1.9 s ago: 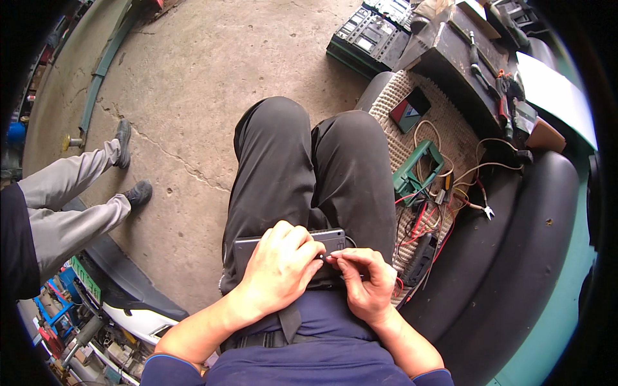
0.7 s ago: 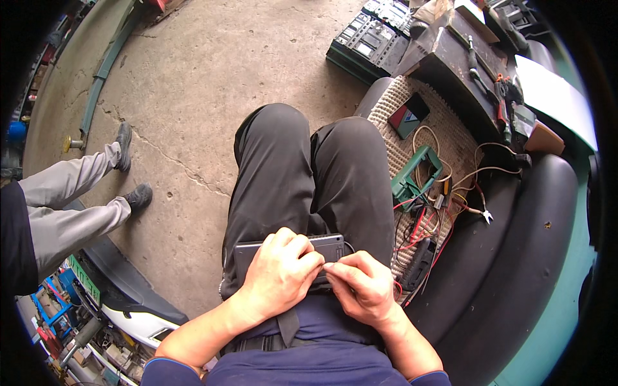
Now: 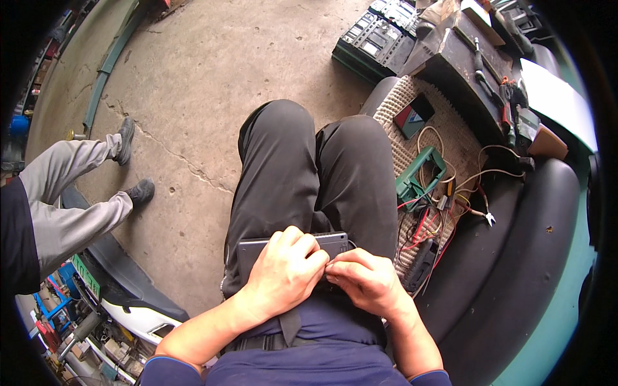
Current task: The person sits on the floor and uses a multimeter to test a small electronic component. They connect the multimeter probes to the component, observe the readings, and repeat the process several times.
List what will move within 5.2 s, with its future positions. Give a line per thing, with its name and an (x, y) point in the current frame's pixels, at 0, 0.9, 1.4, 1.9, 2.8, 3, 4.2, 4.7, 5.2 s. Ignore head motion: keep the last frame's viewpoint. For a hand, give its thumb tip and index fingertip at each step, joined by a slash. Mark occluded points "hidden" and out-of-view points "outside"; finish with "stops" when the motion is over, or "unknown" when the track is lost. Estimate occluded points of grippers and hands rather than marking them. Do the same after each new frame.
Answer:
black digital multimeter with test leads: (293, 260) (293, 260) (295, 258) (297, 258) (296, 258) (295, 257) (266, 254) hidden hidden
left hand: (324, 266)/(319, 263) (337, 278)/(334, 269) (332, 281)/(338, 269) (330, 281)/(335, 272) (325, 285)/(327, 275) (328, 285)/(327, 275) (313, 259)/(317, 254) (316, 254)/(316, 250) (326, 253)/(324, 250)
right hand: (331, 278)/(330, 268) (321, 274)/(332, 265) (325, 275)/(329, 264) (319, 280)/(318, 264) (316, 279)/(319, 268) (311, 280)/(314, 264) (316, 262)/(320, 254) (317, 269)/(325, 262) (326, 263)/(342, 254)

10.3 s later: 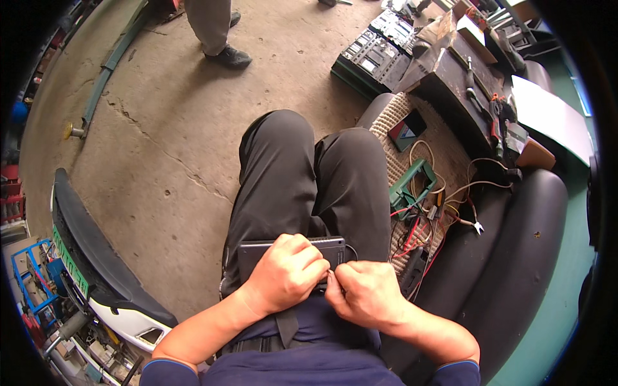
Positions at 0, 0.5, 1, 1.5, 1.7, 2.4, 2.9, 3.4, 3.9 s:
black digital multimeter with test leads: (292, 263) (291, 262) (290, 260) (286, 258) (285, 257) (317, 247) (305, 254) (299, 258) (299, 258)
left hand: (319, 275)/(324, 264) (317, 272)/(321, 262) (309, 274)/(314, 267) (306, 269)/(312, 263) (306, 266)/(312, 259) (318, 252)/(327, 241) (307, 285)/(316, 225) (299, 291)/(308, 234) (285, 291)/(305, 232)
right hand: (327, 280)/(344, 286) (322, 273)/(338, 280) (324, 286)/(332, 281) (322, 286)/(329, 281) (325, 283)/(330, 274) (487, 136)/(482, 134) (424, 204)/(425, 200) (416, 229)/(422, 225) (408, 217)/(414, 207)

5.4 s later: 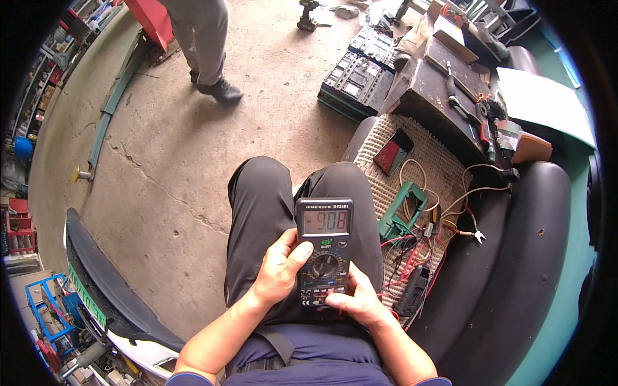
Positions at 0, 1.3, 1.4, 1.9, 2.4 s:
black digital multimeter with test leads: (324, 253) (308, 251) (308, 254) (310, 259) (311, 250)
green multimeter protective case: (402, 211) (402, 211) (402, 211) (403, 209) (436, 219)
left hand: (307, 245)/(315, 231) (290, 241)/(303, 229) (292, 242)/(306, 232) (298, 249)/(305, 236) (296, 244)/(306, 220)
right hand: (324, 299)/(323, 265) (375, 243)/(374, 245) (393, 234)/(398, 236) (388, 217)/(418, 206) (440, 244)/(449, 203)

